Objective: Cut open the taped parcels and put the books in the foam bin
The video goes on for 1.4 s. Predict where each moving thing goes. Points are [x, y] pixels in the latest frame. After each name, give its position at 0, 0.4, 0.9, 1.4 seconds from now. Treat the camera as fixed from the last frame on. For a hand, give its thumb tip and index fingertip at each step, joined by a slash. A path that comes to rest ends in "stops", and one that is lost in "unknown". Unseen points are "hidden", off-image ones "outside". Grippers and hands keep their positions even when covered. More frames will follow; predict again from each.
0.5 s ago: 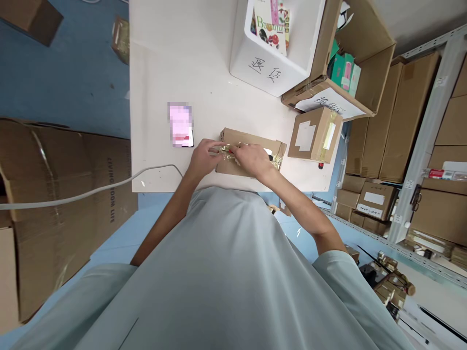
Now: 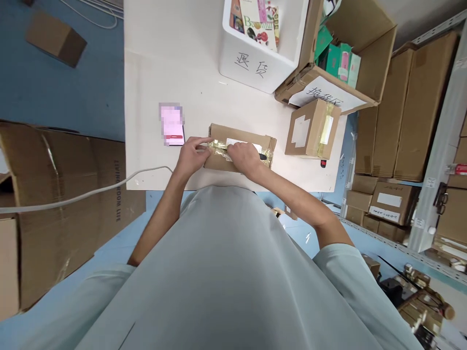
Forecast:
red and black utility knife: [262, 157] [290, 163] [292, 165] [283, 166]
left hand: [211, 150]/[213, 139] [217, 152]/[218, 142] [225, 149]/[219, 142] [227, 150]/[220, 145]

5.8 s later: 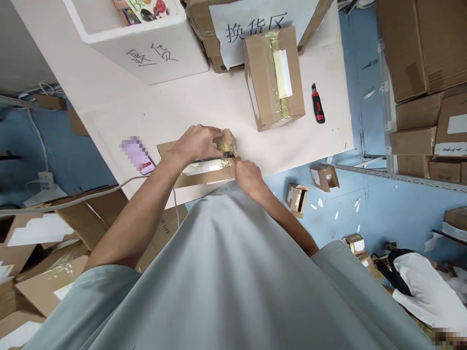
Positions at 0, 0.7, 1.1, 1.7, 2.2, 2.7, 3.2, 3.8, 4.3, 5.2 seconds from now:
long taped cardboard parcel: [199, 160] [198, 160] [195, 147] [198, 147] [199, 158] [214, 145] [204, 136] [204, 145] [199, 148] [178, 154]
red and black utility knife: [238, 160] [238, 176] [236, 160] [246, 159] [253, 167] [263, 165] [251, 153] [262, 156] [243, 151] [252, 150]
left hand: [223, 152]/[224, 143] [170, 151]/[174, 139] [168, 157]/[172, 151] [219, 181]/[194, 136] [235, 177]/[223, 130] [227, 169]/[220, 115] [214, 167]/[188, 128] [238, 142]/[224, 112] [238, 144]/[219, 112] [190, 149]/[184, 124]
right hand: [241, 168]/[237, 166] [233, 177]/[236, 175] [229, 159]/[233, 151] [242, 146]/[247, 145] [251, 155]/[253, 154] [263, 153]/[263, 153] [244, 145]/[242, 141] [255, 151]/[257, 138] [238, 150]/[239, 135] [243, 151]/[246, 144]

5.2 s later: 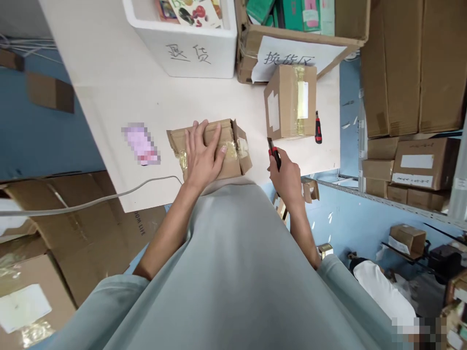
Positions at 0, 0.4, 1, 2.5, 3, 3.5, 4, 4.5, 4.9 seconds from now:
long taped cardboard parcel: [211, 151] [194, 154] [218, 159] [219, 159] [218, 161] [217, 160] [213, 158] [215, 159] [225, 161]
red and black utility knife: [275, 157] [242, 166] [249, 171] [254, 162] [263, 163] [267, 169] [260, 157] [260, 170] [267, 166]
left hand: [225, 148]/[220, 125] [165, 159]/[162, 144] [192, 167]/[188, 166] [188, 169]/[190, 162] [187, 169]/[188, 164] [250, 159]/[250, 145] [243, 156]/[246, 138] [242, 156]/[244, 145] [213, 157]/[205, 143]
right hand: [269, 157]/[268, 152] [242, 153]/[241, 156] [256, 158]/[256, 157] [259, 157]/[260, 158] [262, 162]/[261, 159] [260, 168]/[257, 160] [253, 162]/[250, 159] [259, 175]/[256, 171] [265, 167]/[269, 159]

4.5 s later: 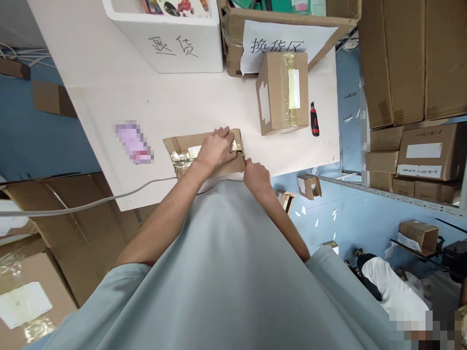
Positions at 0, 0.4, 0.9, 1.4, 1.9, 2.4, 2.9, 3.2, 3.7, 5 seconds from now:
long taped cardboard parcel: [205, 154] [214, 156] [207, 156] [207, 153] [195, 145] [194, 154] [193, 155] [190, 159] [198, 153] [199, 144]
red and black utility knife: [247, 162] [259, 160] [238, 174] stops
white foam wrapping sheet: hidden hidden hidden hidden hidden [176, 161] [176, 161] [176, 161] [176, 161] [190, 153]
left hand: [232, 150]/[235, 139] [201, 152]/[193, 137] [179, 166]/[167, 155] [174, 166]/[172, 158] [197, 162]/[205, 141] [199, 160]/[206, 163] [203, 168]/[211, 168] [201, 174]/[211, 162] [201, 181]/[208, 183] [194, 175]/[197, 172]
right hand: [250, 169]/[249, 165] [259, 162]/[263, 153] [228, 150]/[223, 134] [225, 142]/[222, 134] [221, 135]/[226, 131] [211, 144]/[218, 139] [209, 143]/[216, 140] [209, 151]/[204, 146] [191, 118]/[203, 122] [209, 148]/[207, 139]

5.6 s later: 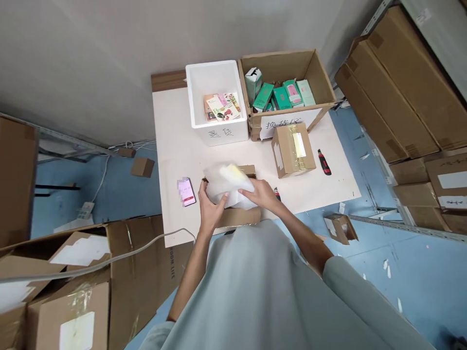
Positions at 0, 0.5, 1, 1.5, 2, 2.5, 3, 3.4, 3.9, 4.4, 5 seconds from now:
long taped cardboard parcel: [233, 199] [233, 199] [233, 199] [232, 195] [216, 172] [207, 169] stops
white foam wrapping sheet: [228, 186] [296, 193] [293, 193] [294, 196] [294, 196] [294, 196] [295, 194] [297, 194] [297, 191] [310, 189] [305, 188]
yellow and blue book: [232, 183] [305, 195] hidden hidden hidden hidden hidden hidden [314, 188] stops
left hand: [226, 193]/[204, 179] [286, 195]/[282, 187] [300, 199]/[293, 192] [210, 196]/[205, 190] [191, 181]/[191, 175] [200, 179]/[199, 170] [265, 201]/[270, 196] [282, 205]/[286, 199] [282, 204]/[278, 190] [304, 200]/[309, 195] [288, 210]/[290, 199]
right hand: [238, 190]/[239, 187] [302, 195]/[304, 190] [297, 193]/[302, 188] [254, 197]/[257, 192] [238, 168]/[236, 167] [253, 180]/[255, 176] [291, 202]/[303, 194] [289, 203]/[294, 197] [304, 194]/[300, 193] [316, 200]/[312, 193] [319, 195]/[324, 181]

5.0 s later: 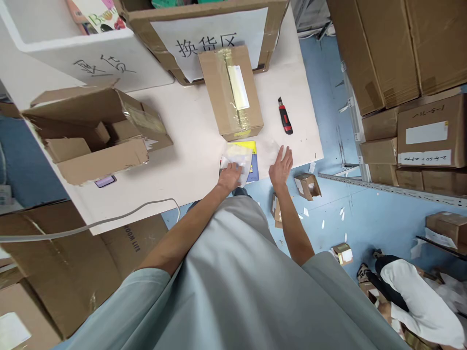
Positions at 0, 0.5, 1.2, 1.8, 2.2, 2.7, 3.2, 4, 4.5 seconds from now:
white foam wrapping sheet: [244, 159] [235, 161] [224, 163] stops
yellow and blue book: [246, 161] [246, 161] [237, 164] [224, 174] [92, 185] outside outside [65, 228] [131, 201]
left hand: [240, 183]/[243, 170] [206, 170]/[207, 174] [228, 178]/[233, 168] [237, 181]/[237, 168] [210, 177]/[211, 156] [154, 177]/[160, 154] [116, 190]/[128, 164] [173, 194]/[171, 191] [194, 179]/[189, 168]
right hand: [274, 163]/[282, 146] [268, 162]/[267, 158] [252, 163]/[255, 162] [243, 167]/[252, 163] [207, 166]/[216, 160] [173, 168]/[188, 155] [149, 179]/[170, 167] [186, 189]/[197, 186] [238, 162]/[243, 153]

